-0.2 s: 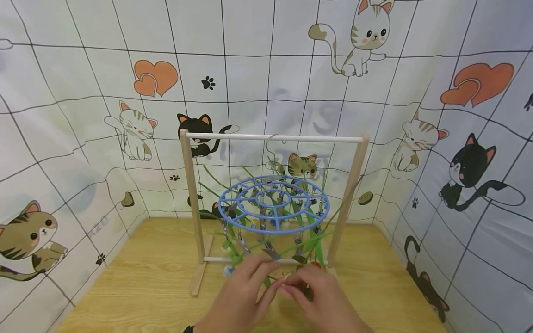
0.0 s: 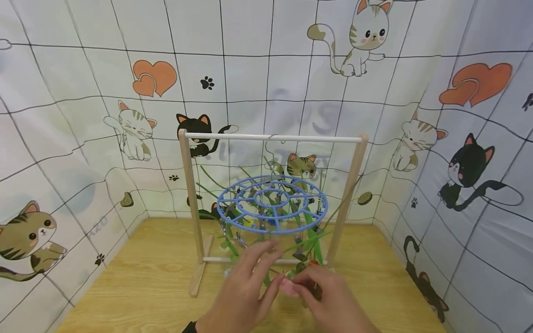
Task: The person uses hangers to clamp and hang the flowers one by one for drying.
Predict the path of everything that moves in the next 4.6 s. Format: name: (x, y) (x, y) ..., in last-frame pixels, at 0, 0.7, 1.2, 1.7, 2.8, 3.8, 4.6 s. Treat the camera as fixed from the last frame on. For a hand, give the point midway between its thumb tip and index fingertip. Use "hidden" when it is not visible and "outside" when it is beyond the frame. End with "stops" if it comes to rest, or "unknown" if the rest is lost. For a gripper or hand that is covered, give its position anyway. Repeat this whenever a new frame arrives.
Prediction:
blue artificial rose with leafy stem: hidden (312, 304) (292, 299) (273, 297) (263, 283) (266, 280) (266, 278)
left hand: (287, 263) (276, 259) (265, 266) (270, 256) stops
right hand: (294, 288) (312, 272) (320, 263) (305, 260) (290, 261) (286, 262) (285, 261)

